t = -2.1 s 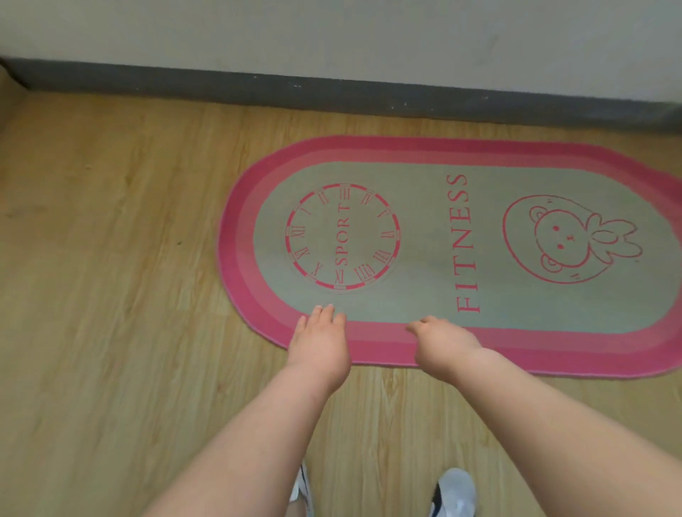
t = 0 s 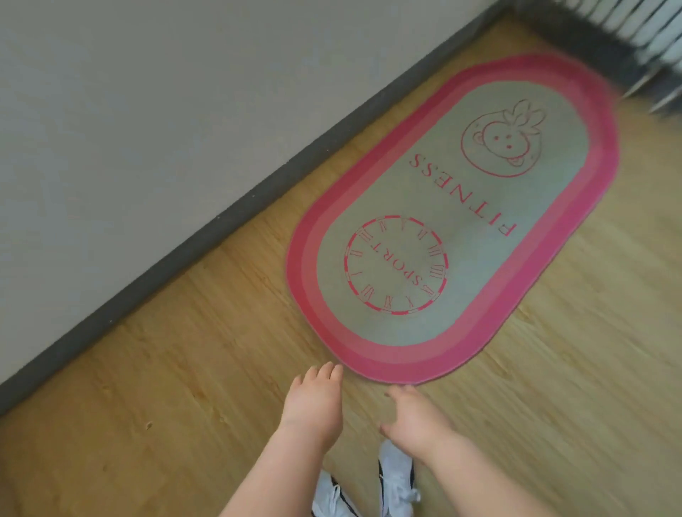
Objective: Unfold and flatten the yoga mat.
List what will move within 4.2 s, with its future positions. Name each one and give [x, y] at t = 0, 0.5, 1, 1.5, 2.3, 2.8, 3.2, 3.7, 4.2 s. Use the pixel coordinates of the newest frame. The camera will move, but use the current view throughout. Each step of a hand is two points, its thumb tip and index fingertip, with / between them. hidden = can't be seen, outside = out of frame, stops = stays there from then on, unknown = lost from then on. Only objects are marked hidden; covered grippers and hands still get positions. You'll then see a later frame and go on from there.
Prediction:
pink and gray yoga mat: [456, 203] [456, 203] [456, 203] [456, 203] [380, 286] [367, 300] [363, 309] [425, 240] [425, 240]
left hand: [322, 395]/[338, 352] [342, 371]/[369, 340] [315, 344]/[350, 325] [317, 353]/[341, 343] [309, 359]/[326, 354] [261, 400]/[282, 393] [239, 412]/[262, 399] [273, 445]/[306, 433] outside
right hand: [375, 419]/[383, 386] [390, 394]/[409, 364] [342, 391]/[367, 362] [344, 385]/[363, 365] [350, 387]/[350, 366] [301, 431]/[302, 410] [274, 443]/[280, 431] [300, 494]/[313, 472] outside

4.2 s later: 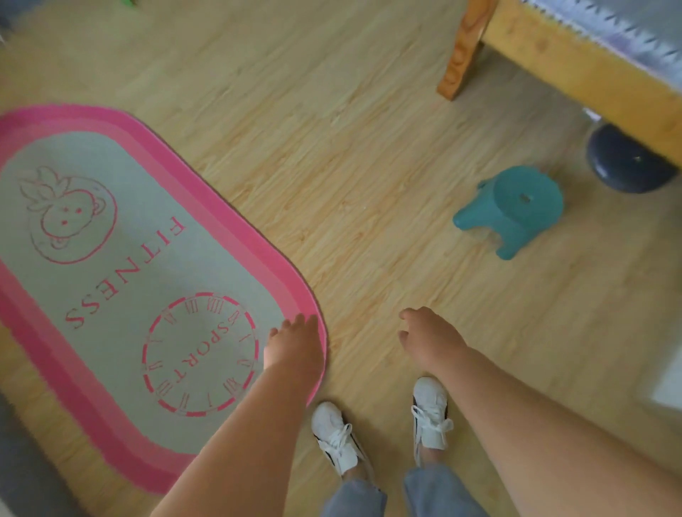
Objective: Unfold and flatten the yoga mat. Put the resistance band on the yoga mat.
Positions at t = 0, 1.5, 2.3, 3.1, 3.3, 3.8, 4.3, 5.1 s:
blue resistance band: hidden outside outside outside outside [569, 213] [335, 282] [216, 360]
left hand: [302, 339]/[313, 308] outside outside outside outside [514, 276]/[492, 301] [283, 374]/[285, 369] [161, 469]/[162, 443]
right hand: [401, 327]/[402, 310] outside outside outside outside [611, 222]/[616, 241] [384, 288]/[384, 284] [241, 345]/[237, 335]

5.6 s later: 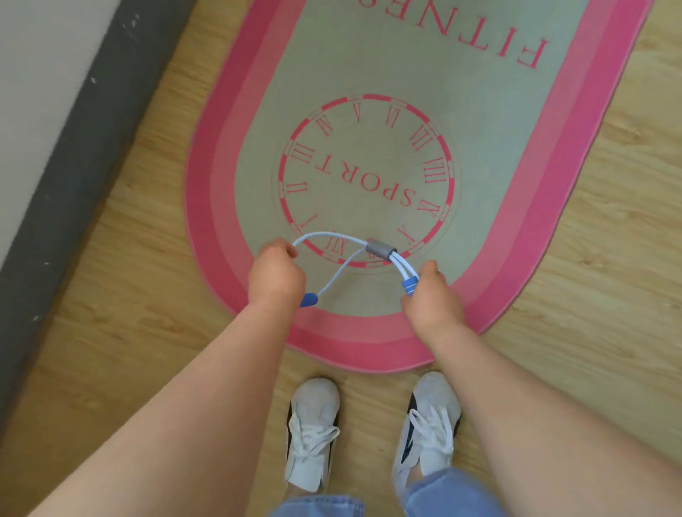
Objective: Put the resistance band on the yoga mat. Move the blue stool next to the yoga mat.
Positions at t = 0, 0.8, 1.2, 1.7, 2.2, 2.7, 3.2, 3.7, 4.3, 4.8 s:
left hand: [275, 270]/[288, 251] [403, 346]/[391, 280] outside/[637, 326] outside outside outside outside outside outside/[670, 367] outside
right hand: [417, 294]/[421, 281] [498, 354]/[508, 312] outside outside outside outside outside outside outside outside

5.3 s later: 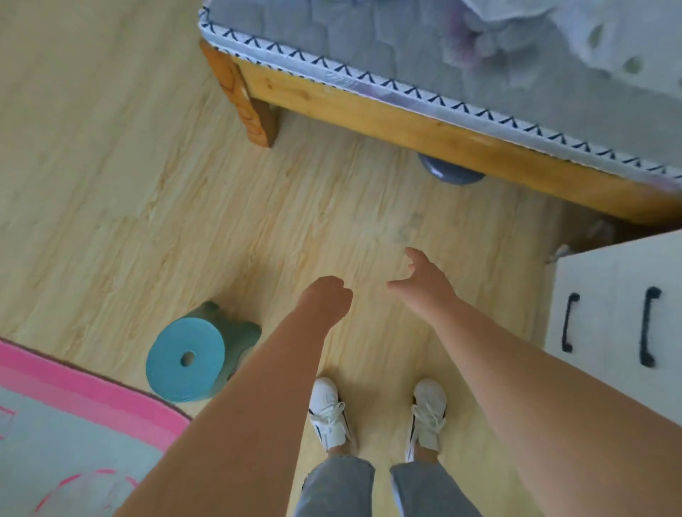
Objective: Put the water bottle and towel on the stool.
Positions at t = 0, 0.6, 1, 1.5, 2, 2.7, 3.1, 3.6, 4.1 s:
white water bottle with red lid: hidden outside outside outside outside outside [493, 285] [255, 343] [175, 365]
left hand: [338, 290]/[333, 283] [623, 327]/[621, 322] outside outside outside outside [536, 316]/[515, 281] [194, 399]/[197, 377] [92, 412]/[103, 409]
right hand: [391, 279]/[408, 244] outside outside outside outside outside [536, 345]/[541, 290] [231, 416]/[232, 357] [146, 412]/[142, 370]

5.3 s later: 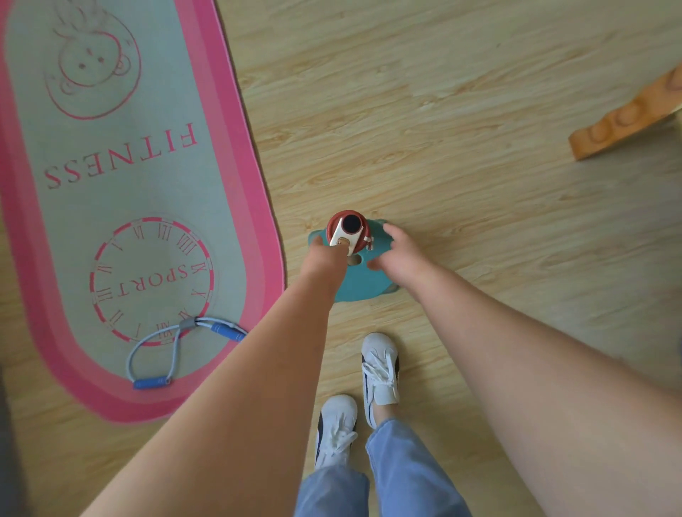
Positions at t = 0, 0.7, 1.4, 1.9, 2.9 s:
white water bottle with red lid: [347, 235] [335, 220] stops
left hand: [343, 245]/[322, 238] [531, 405]/[498, 364] outside outside outside
right hand: [366, 265]/[384, 225] [574, 457]/[581, 429] outside outside outside

